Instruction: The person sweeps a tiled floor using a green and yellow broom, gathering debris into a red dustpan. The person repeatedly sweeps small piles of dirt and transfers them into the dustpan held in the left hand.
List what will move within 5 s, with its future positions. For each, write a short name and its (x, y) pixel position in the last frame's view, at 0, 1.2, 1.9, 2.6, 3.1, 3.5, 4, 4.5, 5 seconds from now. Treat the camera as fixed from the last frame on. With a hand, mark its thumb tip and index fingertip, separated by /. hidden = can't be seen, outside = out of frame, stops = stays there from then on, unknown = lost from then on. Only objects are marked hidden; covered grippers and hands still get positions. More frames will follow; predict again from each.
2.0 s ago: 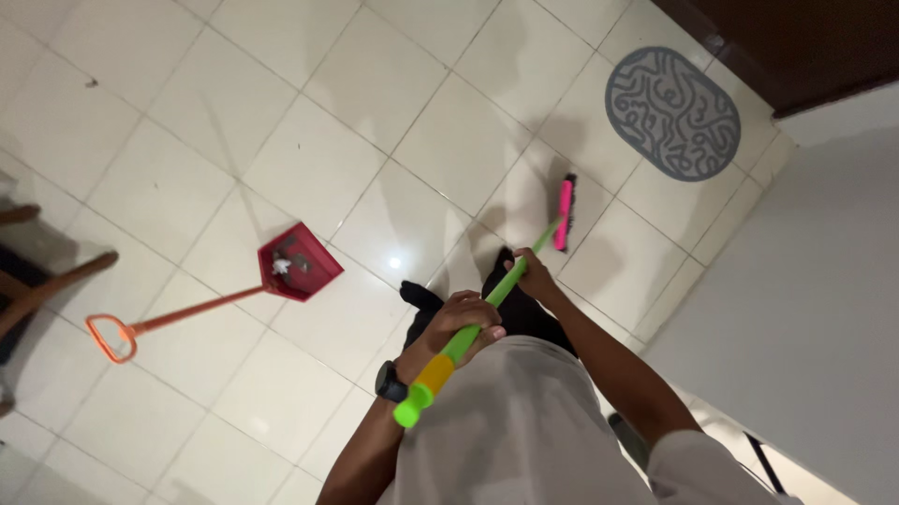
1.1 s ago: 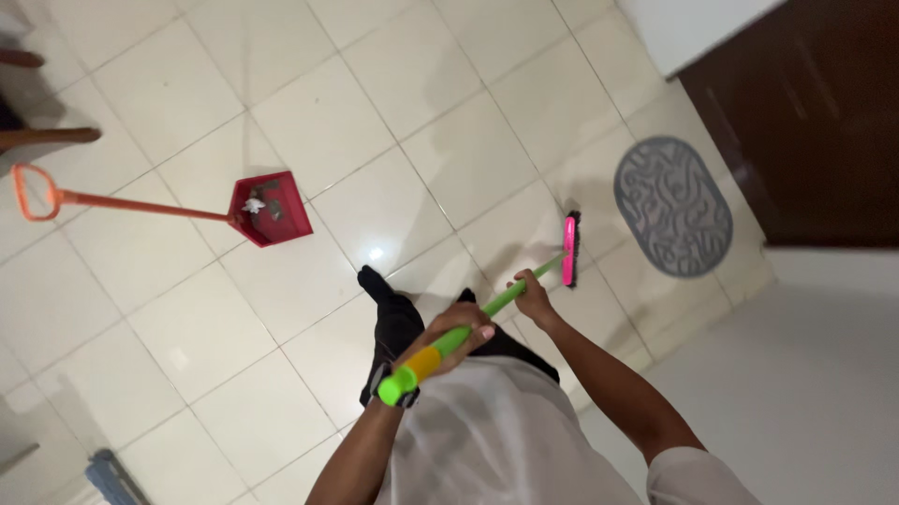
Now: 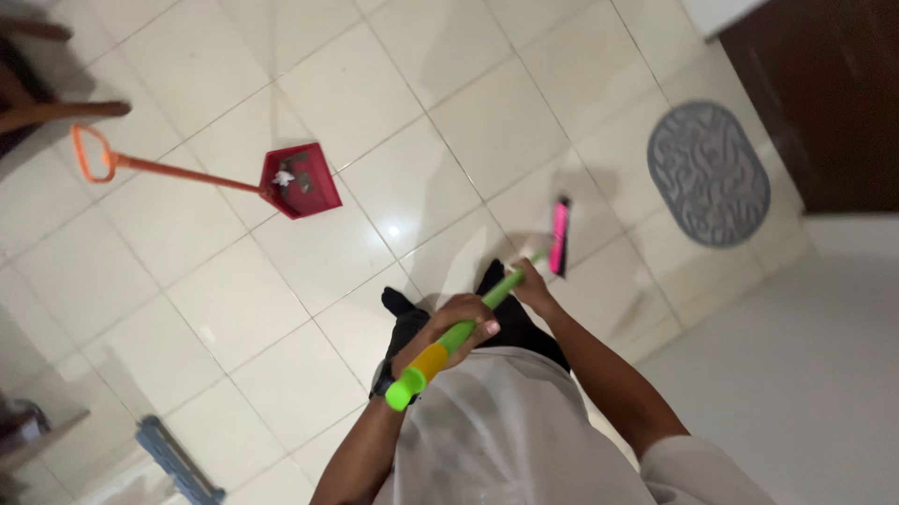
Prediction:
green and yellow broom with pink head: (504, 286) (472, 301) (578, 372) (463, 320) (481, 305) (433, 286) (404, 282) (382, 287) (326, 260)
left hand: (496, 329)/(485, 328) (477, 374)/(449, 375) (581, 405)/(578, 400) (468, 408)/(450, 417) (487, 355)/(469, 372) (423, 371)/(405, 393) (393, 340)/(367, 356) (313, 337)/(286, 355) (294, 331)/(264, 346)
right hand: (501, 269)/(507, 263) (463, 283)/(471, 279) (572, 365)/(573, 344) (455, 293)/(462, 288) (473, 279)/(477, 276) (432, 259)/(441, 255) (409, 264)/(415, 260) (411, 282)/(412, 269) (341, 246)/(347, 242)

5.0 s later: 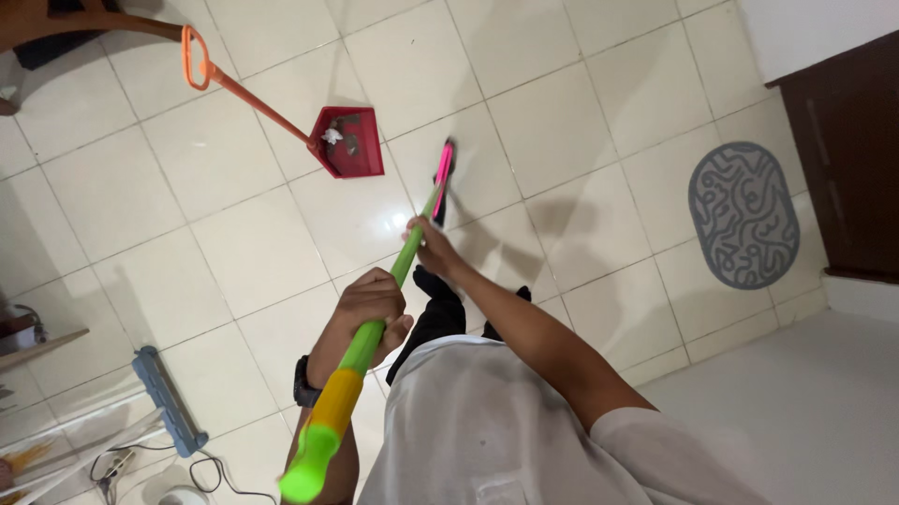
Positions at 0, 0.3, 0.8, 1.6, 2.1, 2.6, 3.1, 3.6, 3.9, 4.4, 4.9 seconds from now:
green and yellow broom with pink head: (409, 250) (431, 252) (442, 259) (498, 246) (494, 210) (493, 180) (496, 139) (441, 146) (447, 160) (465, 145) (539, 71)
red dustpan with long orange handle: (344, 142) (344, 142) (344, 142) (344, 142) (344, 142) (344, 142) (344, 142) (344, 142) (344, 142) (344, 142) (344, 112)
left hand: (412, 319)/(382, 329) (392, 313)/(363, 333) (442, 310)/(415, 318) (491, 273)/(486, 273) (528, 279)/(501, 282) (505, 205)/(485, 221) (490, 165)/(489, 159) (454, 175)/(433, 195) (421, 202)/(404, 220) (457, 161)/(444, 175) (238, 91)/(197, 81)
right hand: (402, 236)/(408, 233) (441, 245)/(448, 231) (430, 252)/(430, 242) (494, 238)/(492, 226) (487, 205)/(485, 196) (478, 170)/(490, 168) (485, 129)/(498, 125) (428, 138)/(439, 136) (448, 157)/(455, 153) (457, 144)/(468, 145) (498, 61)/(503, 67)

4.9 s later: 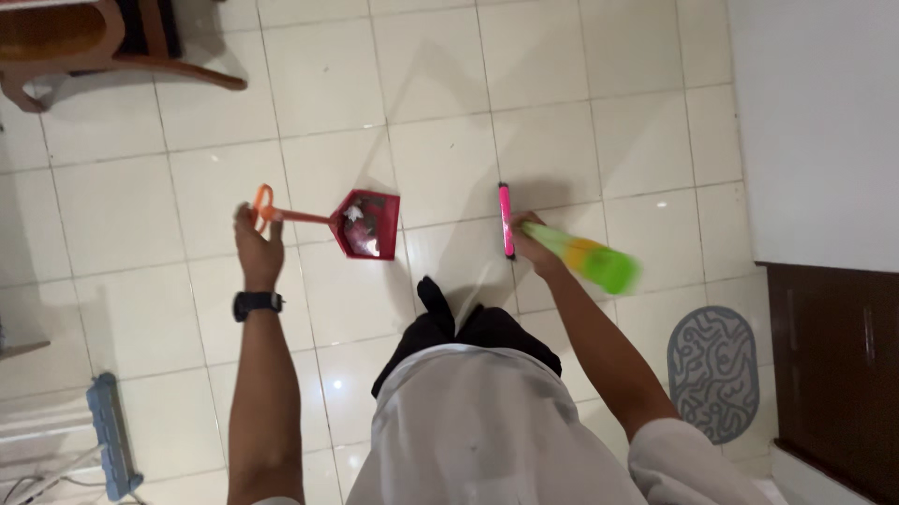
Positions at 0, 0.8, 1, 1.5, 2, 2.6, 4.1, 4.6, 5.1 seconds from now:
green and yellow broom with pink head: (545, 237) (557, 229) (555, 227) (502, 251) (445, 236) (432, 230) (454, 240) (456, 233) (429, 232)
red dustpan with long orange handle: (364, 224) (357, 163) (351, 140) (383, 149) stops
left hand: (280, 214)/(245, 200) (251, 136)/(264, 149) (248, 120)/(258, 132) (282, 126)/(262, 92) (435, 264)/(415, 267) (417, 289)/(396, 302) (494, 292)/(471, 309) (471, 281)/(453, 300) (442, 271)/(429, 288)
right hand: (511, 222)/(514, 226) (525, 216)/(527, 224) (522, 213)/(525, 220) (500, 214)/(499, 224) (445, 225)/(455, 228) (432, 220)/(444, 214) (432, 224)/(436, 215) (449, 221)/(452, 214) (415, 220)/(425, 216)

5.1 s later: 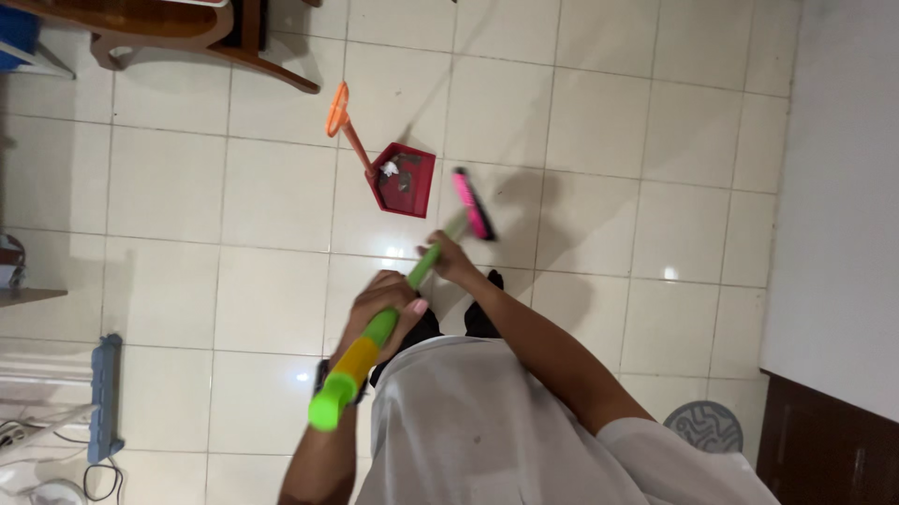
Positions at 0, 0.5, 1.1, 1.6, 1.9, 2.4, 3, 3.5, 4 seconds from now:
green and yellow broom with pink head: (426, 262) (462, 268) (426, 262) (480, 271) (466, 273) (449, 272) (442, 270) (430, 256) (546, 279)
red dustpan with long orange handle: (400, 180) (400, 180) (400, 180) (400, 180) (400, 180) (400, 180) (400, 180) (400, 180) (407, 150)
left hand: (426, 301)/(410, 314) (454, 319)/(438, 323) (443, 321)/(418, 325) (469, 326)/(452, 328) (468, 317)/(451, 320) (445, 331)/(420, 337) (443, 316)/(422, 323) (408, 285)/(384, 289) (365, 92)/(351, 77)
right hand: (416, 249)/(427, 246) (461, 255)/(467, 248) (416, 248)/(427, 246) (477, 250)/(486, 245) (461, 253)/(466, 243) (451, 264)/(453, 257) (435, 250)/(443, 245) (437, 251)/(447, 249) (538, 255)/(544, 256)

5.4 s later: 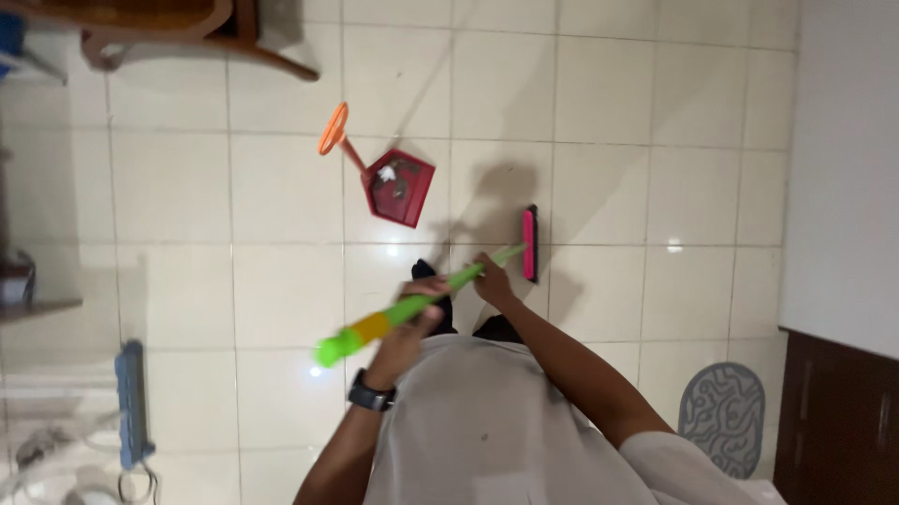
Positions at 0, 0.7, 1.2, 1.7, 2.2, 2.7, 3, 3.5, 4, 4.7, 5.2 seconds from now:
green and yellow broom with pink head: (465, 275) (488, 319) (506, 343) (506, 342) (510, 354) (448, 333) (482, 332) (445, 330) (472, 339) (442, 334) (457, 344)
left hand: (440, 308)/(439, 293) (470, 398)/(456, 401) (512, 388)/(494, 401) (503, 424)/(482, 435) (515, 408)/(501, 409) (447, 427)/(424, 439) (461, 391)/(455, 390) (451, 402)/(429, 411) (459, 397)/(440, 410) (436, 421)/(413, 432) (446, 406)/(428, 412)
right hand: (467, 265)/(473, 260) (487, 306)/(490, 289) (499, 327)/(502, 315) (498, 313)/(505, 306) (505, 328)/(509, 321) (442, 301)/(453, 298) (491, 315)/(493, 299) (436, 302)/(447, 297) (474, 313)/(484, 311) (438, 308)/(450, 304) (457, 317)/(463, 312)

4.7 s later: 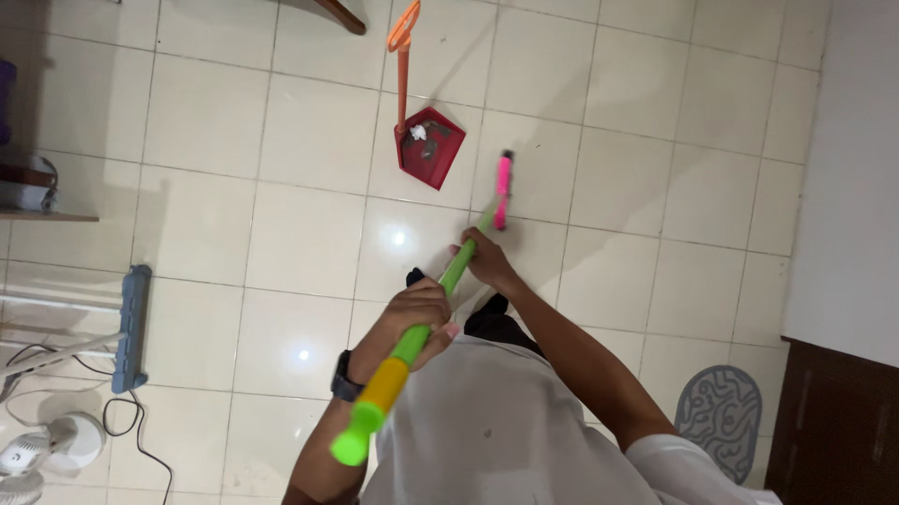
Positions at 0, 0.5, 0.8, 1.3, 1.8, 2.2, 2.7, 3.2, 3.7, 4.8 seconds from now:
green and yellow broom with pink head: (459, 262) (471, 278) (430, 254) (489, 235) (468, 266) (524, 263) (479, 247) (460, 219) (519, 233) (511, 247)
red dustpan with long orange handle: (428, 146) (428, 146) (428, 146) (428, 146) (428, 146) (428, 146) (428, 146) (428, 146) (435, 121) (414, 129)
left hand: (456, 326)/(433, 334) (465, 315)/(446, 321) (443, 325)/(417, 333) (483, 282)/(473, 295) (501, 312)/(488, 335) (525, 307)/(511, 320) (497, 291)/(471, 301) (444, 245)/(421, 256) (412, 65)/(395, 41) (355, 66)/(353, 63)
right hand: (451, 248)/(464, 246) (468, 264)/(475, 259) (419, 238)/(429, 237) (486, 213)/(493, 205) (448, 257)/(457, 250) (520, 261)/(524, 247) (462, 238)/(467, 231) (458, 219)/(470, 217) (520, 220)/(529, 217) (517, 233)/(522, 228)

